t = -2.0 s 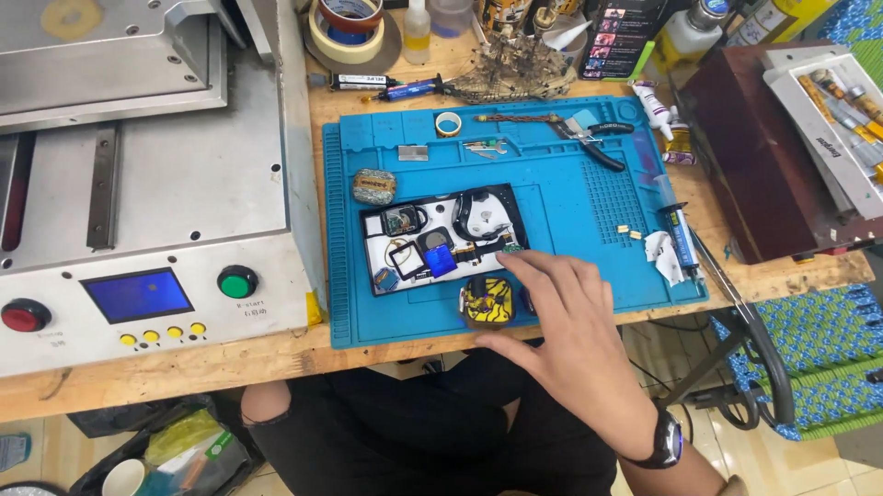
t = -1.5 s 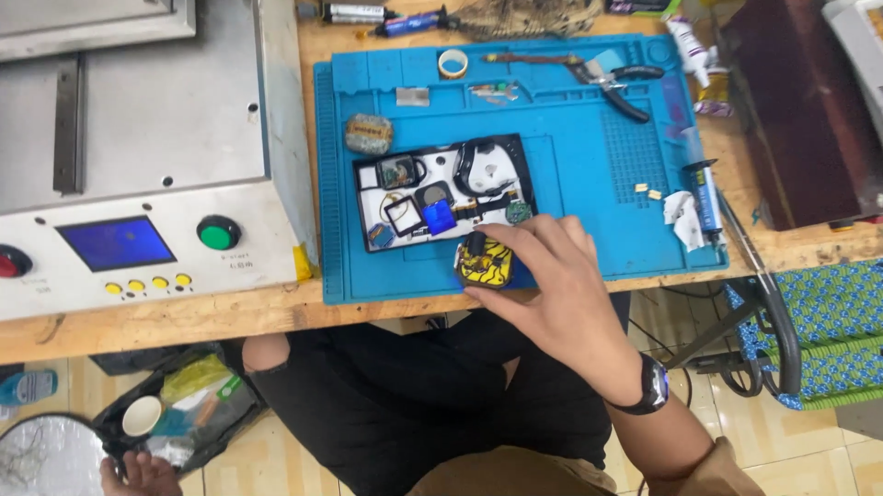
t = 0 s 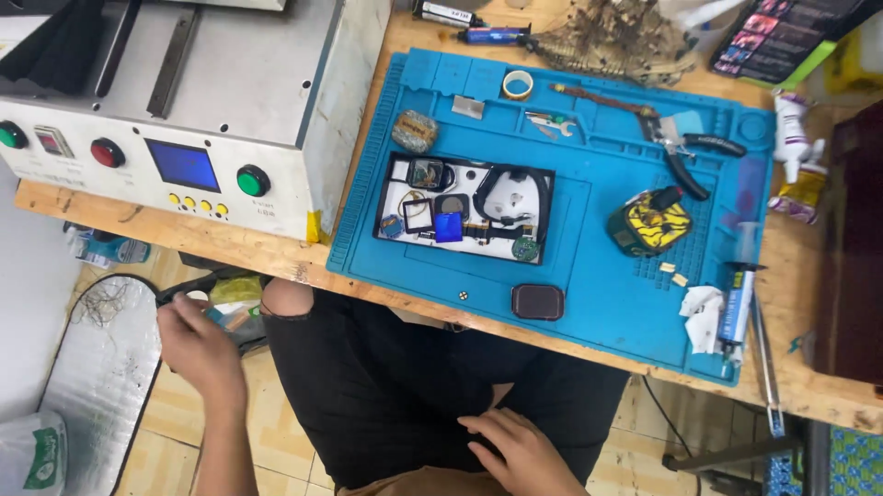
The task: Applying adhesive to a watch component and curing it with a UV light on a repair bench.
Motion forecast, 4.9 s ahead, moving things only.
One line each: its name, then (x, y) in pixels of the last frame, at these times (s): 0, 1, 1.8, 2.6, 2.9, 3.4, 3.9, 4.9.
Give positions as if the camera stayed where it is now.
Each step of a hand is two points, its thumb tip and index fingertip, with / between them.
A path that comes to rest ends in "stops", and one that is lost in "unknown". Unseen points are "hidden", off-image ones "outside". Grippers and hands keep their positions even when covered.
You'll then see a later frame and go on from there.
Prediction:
blue adhesive syringe with barcode label: (497, 34) (497, 34) (485, 20) (466, 183) (454, 291) (470, 390) (480, 398) (534, 319)
small amber needle cap: (447, 36) (447, 36) hidden hidden (403, 272) (432, 357) (423, 354) (403, 248)
left hand: (191, 301)/(212, 314) (423, 288)/(429, 279) (406, 295)/(410, 278) (436, 317)/(440, 289) (375, 378)/(378, 347) (401, 360)/(411, 322) (395, 347)/(405, 330) (382, 244)/(380, 230)
right hand: (472, 445)/(458, 419) outside (486, 25)/outside unknown

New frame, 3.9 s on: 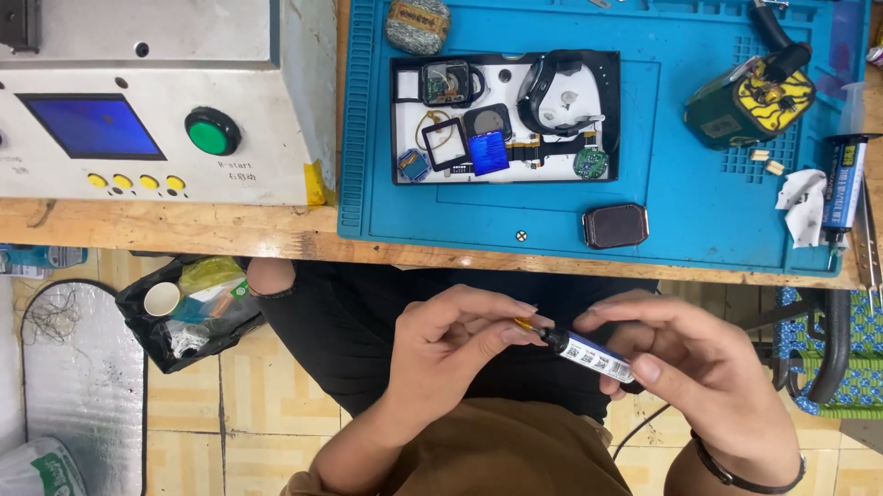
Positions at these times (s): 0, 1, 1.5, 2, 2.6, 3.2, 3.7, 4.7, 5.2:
blue adhesive syringe with barcode label: (599, 360) (658, 259) (629, 259) (638, 272) (638, 269) (648, 265) (652, 274) (634, 269) (645, 291)
small amber needle cap: (527, 325) (461, 196) stops
left hand: (519, 333)/(527, 309) (452, 199)/(450, 180) (446, 195)/(442, 184) (510, 231)/(505, 227) (513, 228)/(505, 223) (505, 226)/(503, 220) (508, 230)/(499, 222) (511, 232)/(500, 222) (522, 244)/(518, 235)
right hand: (633, 361)/(602, 313) (639, 255)/(737, 225) (603, 246)/(650, 225) (626, 258)/(653, 249) (625, 260)/(658, 245) (635, 248)/(666, 242) (643, 263)/(669, 248) (626, 258)/(650, 249) (630, 275)/(651, 260)

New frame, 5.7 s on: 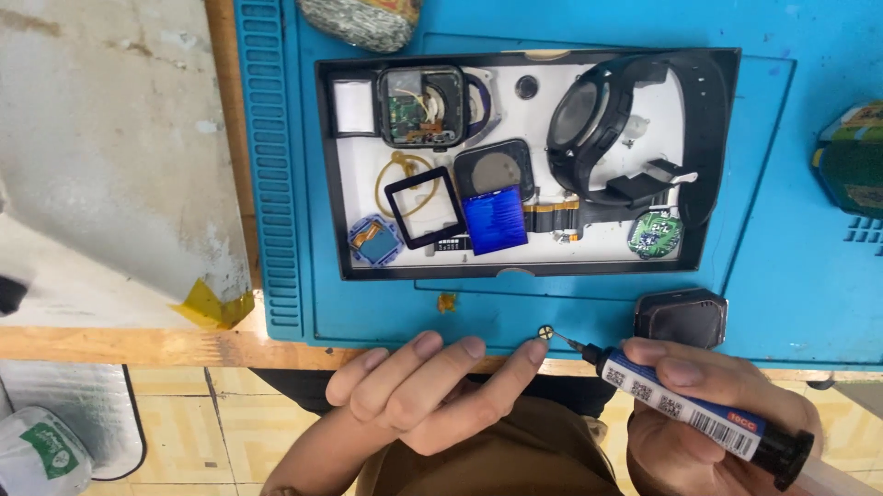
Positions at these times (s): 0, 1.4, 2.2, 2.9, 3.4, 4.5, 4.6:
blue adhesive syringe with barcode label: (686, 404) (707, 398) (711, 395) (705, 393) stops
left hand: (543, 359)/(533, 353) (543, 356)/(527, 349) (541, 357)/(528, 342) (537, 357)/(527, 339) (522, 360)/(526, 341) (539, 355)/(529, 342) (541, 355)/(531, 342)
right hand: (677, 386)/(680, 366) (721, 414)/(745, 376) (727, 413)/(751, 376) (722, 418)/(773, 385) (720, 419)/(748, 381) (715, 425)/(744, 386) (718, 422)/(749, 389)

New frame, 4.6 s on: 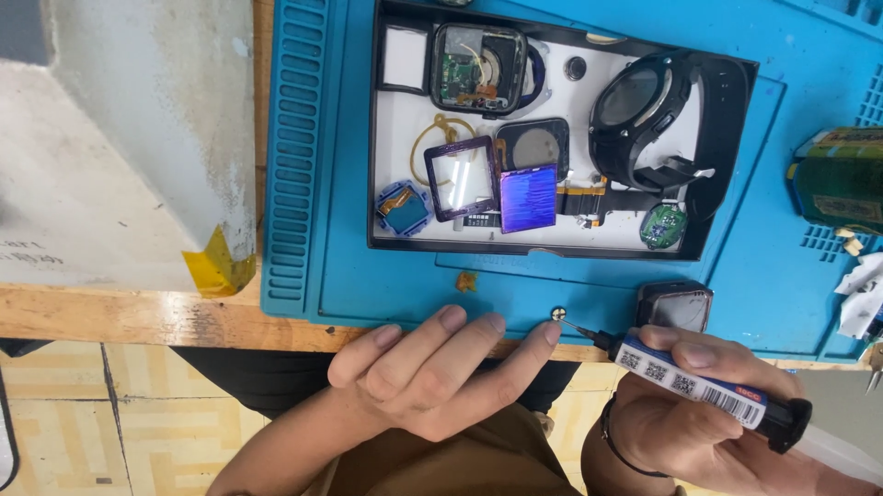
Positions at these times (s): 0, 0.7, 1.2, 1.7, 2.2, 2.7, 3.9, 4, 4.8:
blue adhesive syringe with barcode label: (694, 382) (694, 381) (694, 382) (700, 381) (699, 380) (697, 373) outside outside outside
small amber needle cap: (466, 281) (466, 281) (466, 281) (466, 281) (466, 281) (466, 281) hidden hidden outside
left hand: (559, 344)/(553, 330) (558, 343)/(552, 332) (562, 339)/(553, 330) (562, 339)/(553, 331) (564, 341)/(551, 332) (561, 339)/(554, 335) (496, 388)/(503, 376) (515, 426)/(525, 414) outside
right hand: (716, 405)/(730, 377) (726, 410)/(736, 378) (726, 416)/(752, 384) (729, 397)/(747, 371) (735, 408)/(832, 406) (741, 410)/(856, 431) outside outside outside

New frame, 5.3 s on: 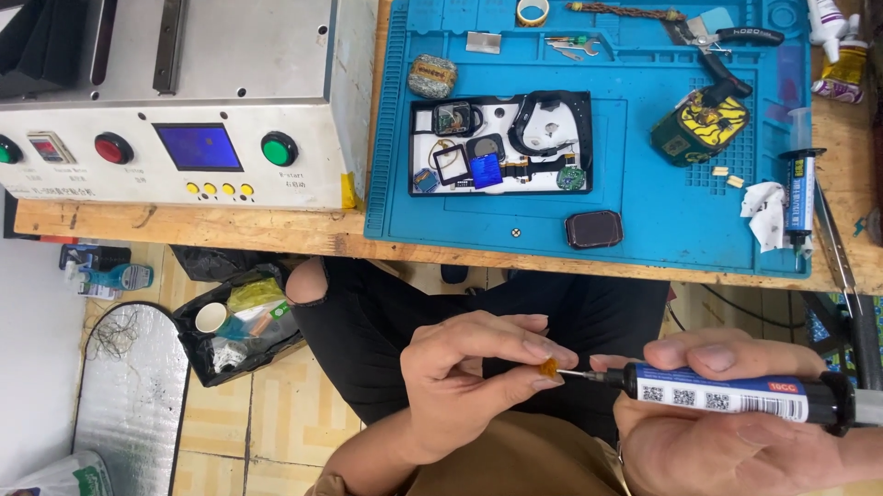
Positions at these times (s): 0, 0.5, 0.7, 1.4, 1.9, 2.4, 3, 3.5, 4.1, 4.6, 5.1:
blue adhesive syringe with barcode label: (724, 394) (744, 418) (743, 427) (727, 419) (722, 416) (697, 399) (692, 326) (670, 313) (606, 102) (542, 48) (549, 43)
small amber needle cap: (548, 368) (546, 375) (548, 382) (549, 378) (550, 376) (552, 363) (552, 343) (549, 334) (510, 153) (490, 65) (490, 44)
left hand: (558, 380)/(544, 350) (538, 377)/(544, 352) (540, 381)/(547, 361) (544, 385)/(545, 358) (547, 381)/(547, 354) (547, 367)/(542, 340) (553, 352)/(538, 315) (531, 344)/(526, 325) (462, 276)/(438, 235) (473, 262)/(477, 234) (473, 253)/(471, 232)
right hand: (749, 391)/outside (802, 488)/(760, 377) (804, 463)/(746, 383) (775, 451)/(730, 375) (785, 452)/(727, 369) (724, 416)/(717, 343) (734, 318)/(854, 289) (699, 305)/(844, 276) (616, 72)/(667, 29) (544, 19)/(559, 33) (512, 250)/(504, 218)

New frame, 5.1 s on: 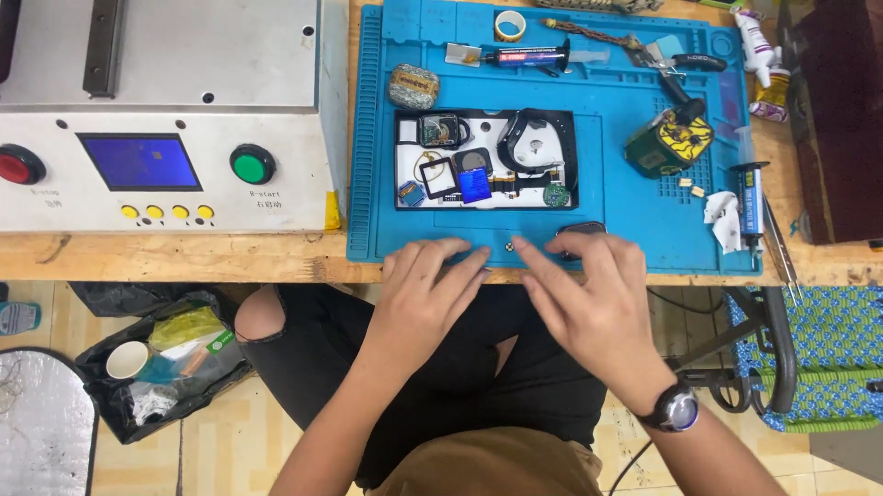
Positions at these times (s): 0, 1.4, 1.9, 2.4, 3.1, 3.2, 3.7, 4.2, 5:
tiny round watch component: (509, 247) hidden (565, 271) hidden hidden hidden hidden (537, 335) hidden
left hand: (483, 271)/(483, 250) (480, 265)/(484, 244) (553, 303)/(527, 270) (551, 323)/(525, 286) (554, 337)/(533, 297) (552, 337)/(535, 298) (549, 323)/(533, 301) (538, 332)/(516, 300) (539, 326)/(526, 297)
right hand: (529, 267)/(522, 236) (516, 270)/(512, 232) (624, 300)/(559, 276) (607, 335)/(542, 312) (619, 345)/(544, 333) (617, 350)/(544, 333) (617, 366)/(547, 325) (598, 401)/(548, 318) (577, 392)/(546, 302)

